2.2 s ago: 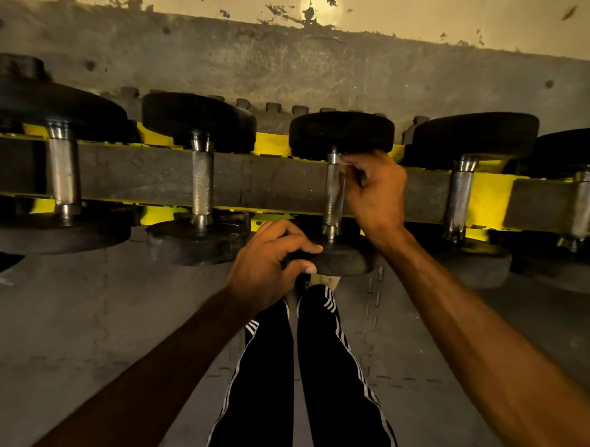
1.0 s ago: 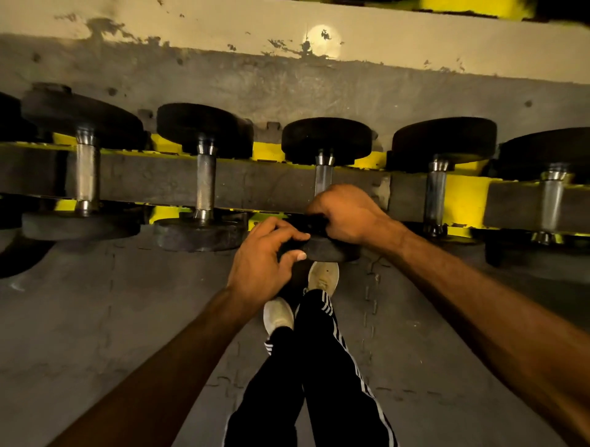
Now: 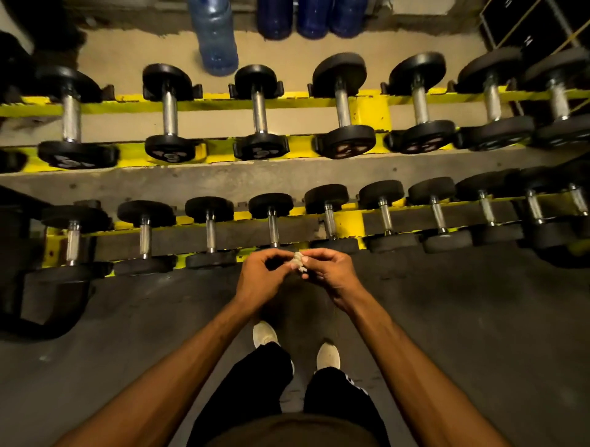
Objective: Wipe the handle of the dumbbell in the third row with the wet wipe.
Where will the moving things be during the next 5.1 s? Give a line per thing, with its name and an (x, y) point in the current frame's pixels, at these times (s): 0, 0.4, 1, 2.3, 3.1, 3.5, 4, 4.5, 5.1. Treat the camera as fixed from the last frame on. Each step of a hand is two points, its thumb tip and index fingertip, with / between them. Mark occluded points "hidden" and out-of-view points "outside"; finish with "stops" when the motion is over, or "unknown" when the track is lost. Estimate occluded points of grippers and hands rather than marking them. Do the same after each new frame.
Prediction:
small crumpled white wet wipe: (299, 262) (316, 283) (374, 258) (337, 232) hidden hidden hidden hidden (333, 219)
left hand: (294, 266)/(295, 255) (308, 285)/(309, 279) (371, 264)/(374, 255) (330, 243)/(323, 240) (329, 245)/(328, 240) stops
right hand: (300, 262)/(299, 256) (318, 292)/(316, 275) (379, 258)/(370, 256) (335, 233)/(334, 230) (341, 234)/(338, 233) (338, 237)/(332, 236) (339, 225)/(336, 222) (337, 232)/(334, 228) (333, 221)/(332, 219)

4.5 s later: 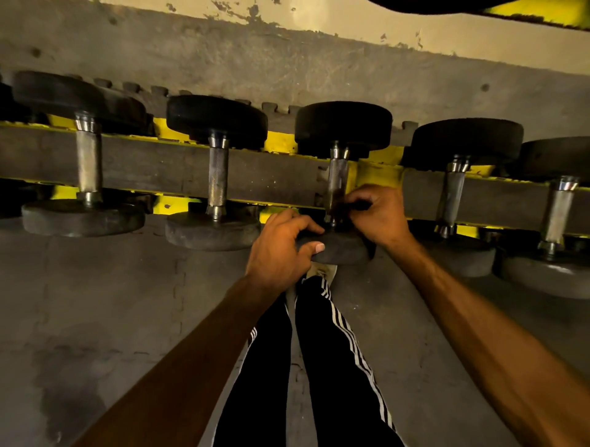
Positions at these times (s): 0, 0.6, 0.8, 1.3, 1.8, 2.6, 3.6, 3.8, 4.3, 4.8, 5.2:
small crumpled white wet wipe: hidden (340, 184) (342, 188) (346, 195) (348, 180) hidden hidden hidden hidden (342, 185) hidden
right hand: (342, 209)/(338, 203) (340, 188)/(338, 183) (334, 218)/(331, 210) (349, 192)/(347, 181) (347, 183)/(351, 170) (325, 187)/(319, 183) (344, 217)/(340, 213) (353, 214)/(344, 206) (346, 216)/(332, 207) (343, 186)/(341, 183) (339, 208)/(331, 203)

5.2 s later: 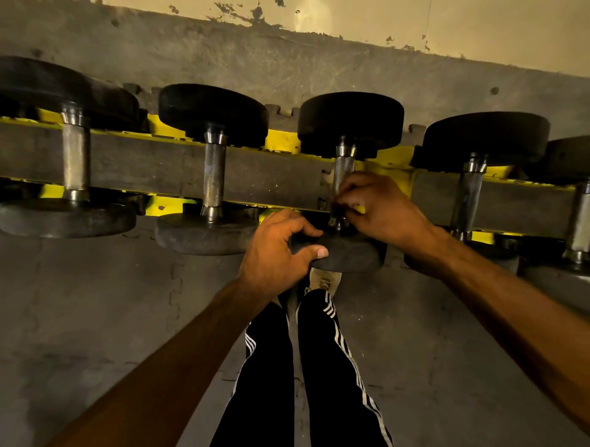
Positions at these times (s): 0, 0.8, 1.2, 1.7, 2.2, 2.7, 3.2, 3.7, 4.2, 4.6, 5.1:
small crumpled white wet wipe: hidden hidden (354, 198) (358, 162) (357, 167) (357, 162) (352, 153) hidden hidden hidden hidden
left hand: (325, 249)/(317, 234) (326, 249)/(319, 233) (326, 250)/(319, 236) (323, 249)/(318, 233) (310, 258)/(324, 230) stops
right hand: (345, 210)/(336, 205) (347, 200)/(343, 204) (357, 201)/(353, 194) (364, 165)/(365, 153) (357, 166)/(357, 155) (358, 165)/(358, 159) (354, 157)/(365, 149) (342, 164)/(340, 146) (324, 175)/(325, 169) (328, 172)/(323, 173) (318, 169)/(316, 161)

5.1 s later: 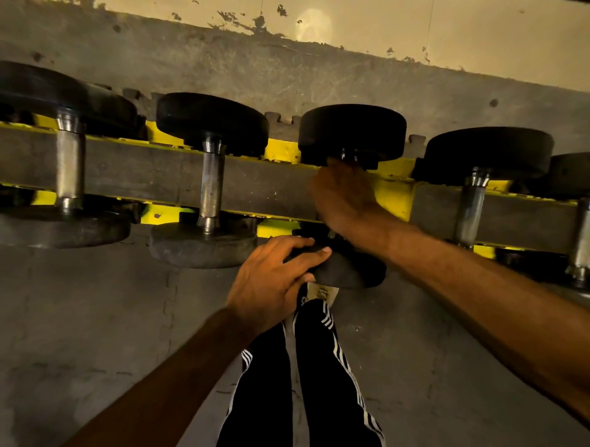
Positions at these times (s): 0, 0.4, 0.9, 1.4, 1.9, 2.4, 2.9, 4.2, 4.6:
small crumpled white wet wipe: hidden (357, 194) (358, 214) (359, 198) (353, 180) (336, 203) hidden (331, 195) (339, 190)
right hand: (317, 181)/(316, 172) (355, 200)/(355, 194) (361, 226)/(351, 208) (361, 200)/(356, 194) (354, 184)/(353, 172) (335, 218)/(337, 213) (317, 215)/(322, 220) (338, 197)/(340, 199) (354, 199)/(341, 184)

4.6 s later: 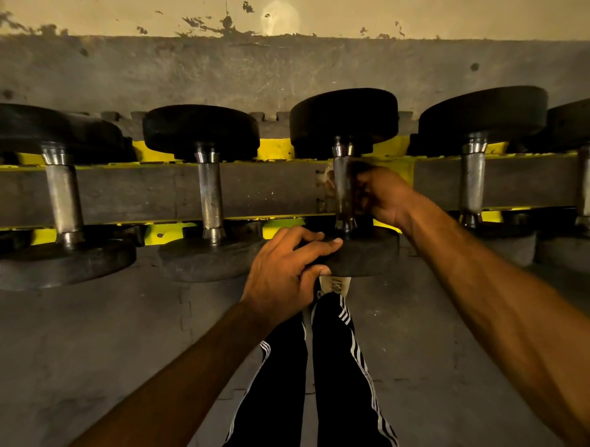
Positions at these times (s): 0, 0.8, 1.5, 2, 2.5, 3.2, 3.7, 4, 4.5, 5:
small crumpled white wet wipe: (340, 180) (354, 168) hidden hidden (356, 183) (353, 201) (351, 213) (365, 213) (391, 213) (519, 227)
left hand: (325, 262)/(334, 236) (323, 264)/(334, 235) (327, 265)/(335, 236) (323, 267)/(333, 237) (323, 268)/(332, 237) (323, 268)/(333, 237) (323, 268)/(333, 238) (323, 269)/(333, 238) (345, 269)/(336, 238) (485, 265)/(478, 233)
right hand: (355, 186)/(340, 173) (352, 169)/(355, 159) (330, 203)/(326, 200) (343, 170)/(343, 175) (349, 191)/(347, 172) (358, 203)/(351, 189) (357, 215)/(349, 211) (347, 159)/(334, 154) (386, 210)/(381, 200) (525, 215)/(527, 197)

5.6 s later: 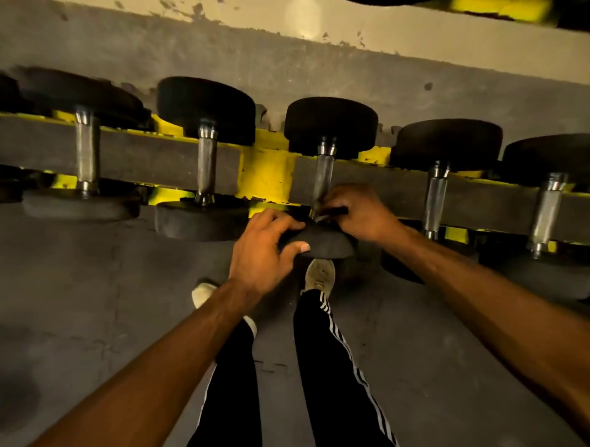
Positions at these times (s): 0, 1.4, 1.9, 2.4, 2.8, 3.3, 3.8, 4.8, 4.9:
small crumpled white wet wipe: (317, 212) hidden (326, 193) hidden hidden hidden (328, 182) (335, 186) (331, 163)
right hand: (330, 219)/(318, 212) (332, 206)/(324, 205) (328, 190)/(326, 186) (324, 193)/(322, 189) (307, 209)/(308, 200) (312, 177)/(317, 182) (325, 174)/(329, 171) (336, 183)/(335, 173) (331, 165)/(333, 154)

